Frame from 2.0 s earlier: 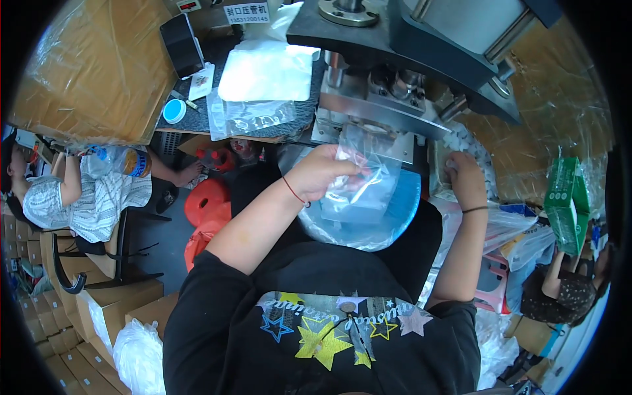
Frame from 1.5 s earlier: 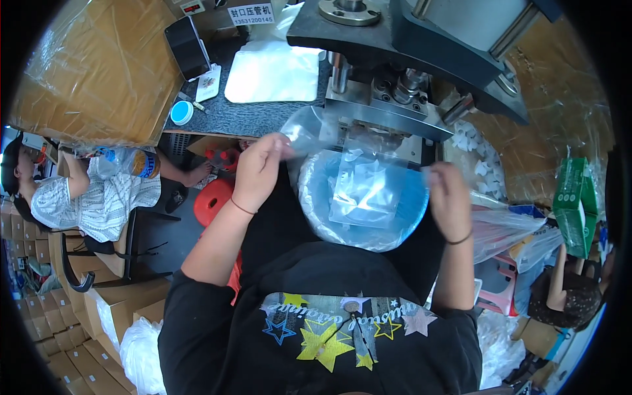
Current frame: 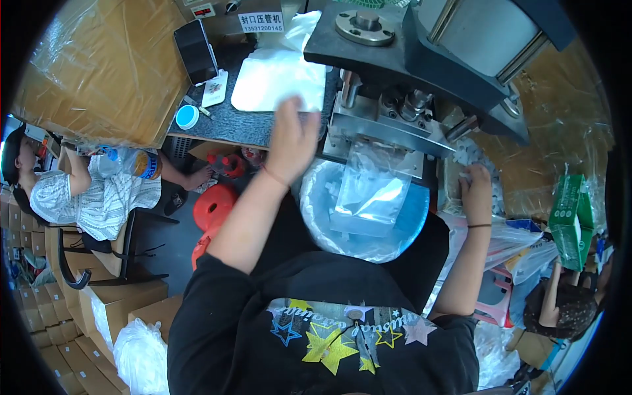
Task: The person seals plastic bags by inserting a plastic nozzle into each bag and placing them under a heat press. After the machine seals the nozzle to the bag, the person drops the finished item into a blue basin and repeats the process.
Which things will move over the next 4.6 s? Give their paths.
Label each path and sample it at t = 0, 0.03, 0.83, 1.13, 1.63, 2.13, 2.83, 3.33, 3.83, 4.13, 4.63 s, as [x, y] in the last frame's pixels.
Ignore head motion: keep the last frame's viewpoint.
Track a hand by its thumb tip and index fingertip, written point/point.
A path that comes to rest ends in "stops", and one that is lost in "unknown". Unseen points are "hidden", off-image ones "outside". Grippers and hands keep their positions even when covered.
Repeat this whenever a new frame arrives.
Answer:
clear plastic bag: hidden hidden [384, 204] [386, 218] [371, 188] [371, 188] hidden hidden hidden hidden hidden
clear plastic bag: hidden hidden hidden hidden hidden hidden [389, 216] [394, 227] [378, 190] [365, 189] hidden
stack of clear plastic bags: [279, 81] [279, 81] [279, 81] [279, 81] [279, 81] [274, 90] [272, 96] stops
white plastic nozzle: [464, 177] [465, 175] [405, 171] [408, 176] hidden hidden hidden hidden hidden hidden hidden
white plastic nozzle: hidden hidden hidden hidden [459, 170] [472, 169] [402, 177] [418, 191] [388, 144] hidden hidden
white plastic nozzle: hidden hidden hidden hidden hidden hidden hidden hidden hidden [464, 171] [394, 199]
left hand: [318, 116]/[300, 94] [311, 112]/[294, 88] [369, 210]/[371, 215] [377, 223]/[383, 218] [322, 116]/[310, 103] [284, 108]/[267, 77] [372, 214]/[375, 217] [386, 227]/[389, 231] [374, 197]/[380, 191] [330, 149]/[315, 120] [326, 178]/[331, 180]
right hand: [463, 176]/[467, 168] [464, 177]/[468, 168] [411, 174]/[413, 174] [451, 170]/[451, 159] [459, 173]/[463, 164] [474, 170]/[478, 163] [402, 184]/[409, 182] [421, 186]/[422, 188] [460, 174]/[459, 162] [464, 177]/[469, 165] [411, 194]/[410, 186]

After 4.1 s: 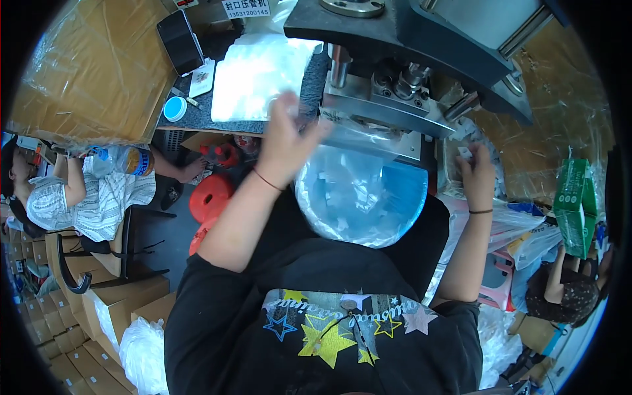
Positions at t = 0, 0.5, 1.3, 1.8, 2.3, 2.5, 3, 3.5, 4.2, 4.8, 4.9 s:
clear plastic bag: hidden [353, 160] [386, 206] [371, 202] [386, 210] [393, 220] [368, 176] [367, 176] hidden hidden hidden
clear plastic bag: hidden hidden hidden hidden hidden hidden hidden [310, 128] [379, 203] [366, 175] [366, 175]
clear plastic bag: hidden hidden hidden hidden hidden hidden hidden hidden hidden [280, 121] [311, 127]
white plastic nozzle: [464, 153] [392, 182] [399, 186] [382, 197] [403, 180] [419, 193] hidden hidden hidden hidden hidden
white plastic nozzle: hidden hidden hidden hidden hidden hidden hidden [446, 174] [400, 157] hidden hidden
left hand: [324, 133]/[307, 103] [321, 163]/[326, 165] [382, 212]/[387, 216] [374, 216]/[374, 217] [375, 214]/[375, 220] [382, 220]/[386, 225] [364, 164]/[369, 156] [288, 145]/[292, 139] [375, 207]/[381, 207] [285, 134]/[283, 114] [292, 143]/[291, 131]
right hand: [465, 160]/[469, 147] [411, 177]/[409, 169] [416, 189]/[411, 183] [398, 199]/[390, 190] [414, 172]/[414, 173] [424, 183]/[423, 179] [460, 164]/[462, 157] [446, 168]/[450, 163] [452, 156]/[455, 145] [473, 153]/[477, 146] [471, 153]/[475, 148]

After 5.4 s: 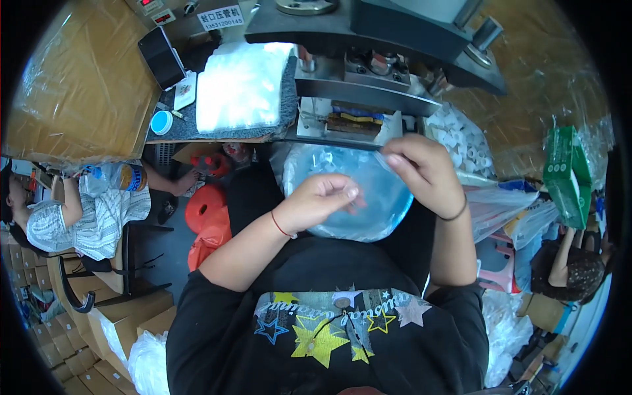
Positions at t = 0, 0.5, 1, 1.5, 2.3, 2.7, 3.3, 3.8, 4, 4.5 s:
clear plastic bag: [367, 193] [362, 165] [354, 171] hidden hidden hidden hidden hidden hidden hidden
clear plastic bag: hidden hidden [260, 133] [359, 191] [341, 183] [341, 183] hidden hidden hidden hidden
clear plastic bag: hidden hidden hidden hidden [239, 104] [341, 161] [362, 172] [349, 173] [349, 173] hidden
clear plastic bag: hidden hidden hidden hidden hidden hidden hidden [263, 120] [315, 136] [367, 203]
white plastic nozzle: [382, 158] [364, 116] hidden hidden hidden hidden hidden hidden hidden hidden
white plastic nozzle: hidden hidden [468, 163] [377, 149] hidden hidden hidden hidden hidden hidden
white plastic nozzle: hidden hidden hidden hidden [458, 147] [388, 161] [371, 122] hidden hidden hidden
white plastic nozzle: hidden hidden hidden hidden hidden hidden hidden [454, 144] [406, 159] [396, 160]
left hand: [357, 193]/[363, 197] [354, 163]/[361, 160] [259, 142]/[259, 125] [350, 191]/[353, 195] [271, 131]/[257, 100] [312, 167]/[316, 164] [355, 179]/[363, 172] [269, 133]/[262, 106] [292, 155]/[292, 149] [363, 193]/[368, 200]
right hand: [392, 157]/[391, 150] [447, 149]/[452, 148] [468, 164]/[470, 156] [393, 150]/[391, 145] [455, 154]/[458, 144] [385, 163]/[385, 156] [440, 140]/[441, 129] [450, 147]/[458, 138] [414, 159]/[416, 156] [406, 151]/[404, 153]

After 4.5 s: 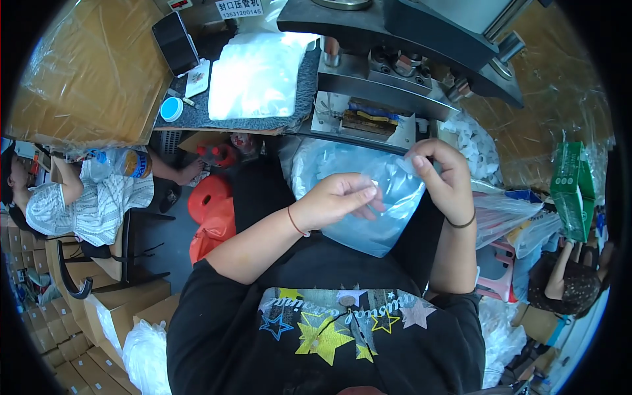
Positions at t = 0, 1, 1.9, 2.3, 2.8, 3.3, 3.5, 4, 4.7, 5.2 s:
clear plastic bag: [377, 202] [365, 166] hidden hidden hidden hidden hidden hidden hidden hidden
clear plastic bag: hidden hidden [373, 189] [373, 194] [360, 169] hidden hidden hidden hidden hidden
clear plastic bag: hidden hidden [271, 129] [271, 129] [268, 127] [372, 168] [374, 181] [382, 209] [362, 172] hidden
clear plastic bag: hidden hidden hidden hidden hidden hidden hidden hidden [270, 121] [368, 188]
left hand: [374, 192]/[378, 199] [362, 153]/[368, 146] [358, 184]/[358, 188] [373, 196]/[378, 195] [304, 131]/[289, 108] [341, 165]/[346, 171] [363, 183]/[359, 190] [381, 204]/[387, 209] [279, 133]/[277, 113] [358, 182]/[360, 186]
right hand: [419, 153]/[416, 154] [456, 153]/[461, 143] [399, 152]/[400, 145] [445, 141]/[443, 130] [456, 151]/[459, 137] [410, 160]/[415, 148] [413, 151]/[417, 147] [426, 153]/[424, 142] [468, 145]/[470, 138] [398, 147]/[399, 141]

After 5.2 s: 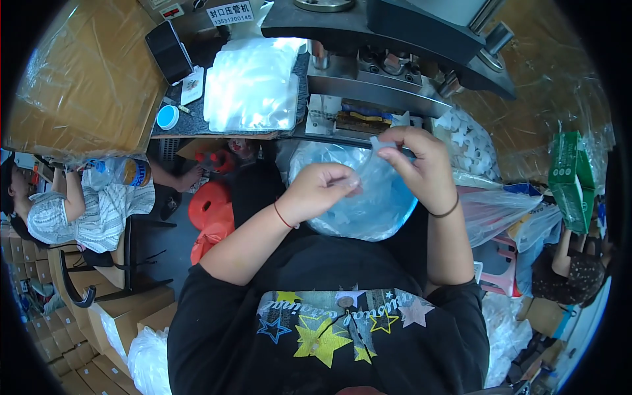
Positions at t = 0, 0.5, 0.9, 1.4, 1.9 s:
clear plastic bag: [365, 188] [359, 168] [360, 170] hidden hidden
clear plastic bag: [253, 104] [253, 104] [266, 118] [366, 180] [358, 166]
white plastic nozzle: [381, 145] [369, 117] hidden hidden hidden
white plastic nozzle: hidden hidden [460, 151] [377, 134] [370, 116]
left hand: [355, 182]/[357, 186] [361, 163]/[367, 160] [279, 135]/[270, 108] [350, 173]/[352, 178] [359, 160]/[365, 153]
right hand: [393, 147]/[394, 140] [456, 155]/[458, 146] [455, 153]/[460, 143] [385, 137]/[389, 134] [448, 142]/[451, 124]

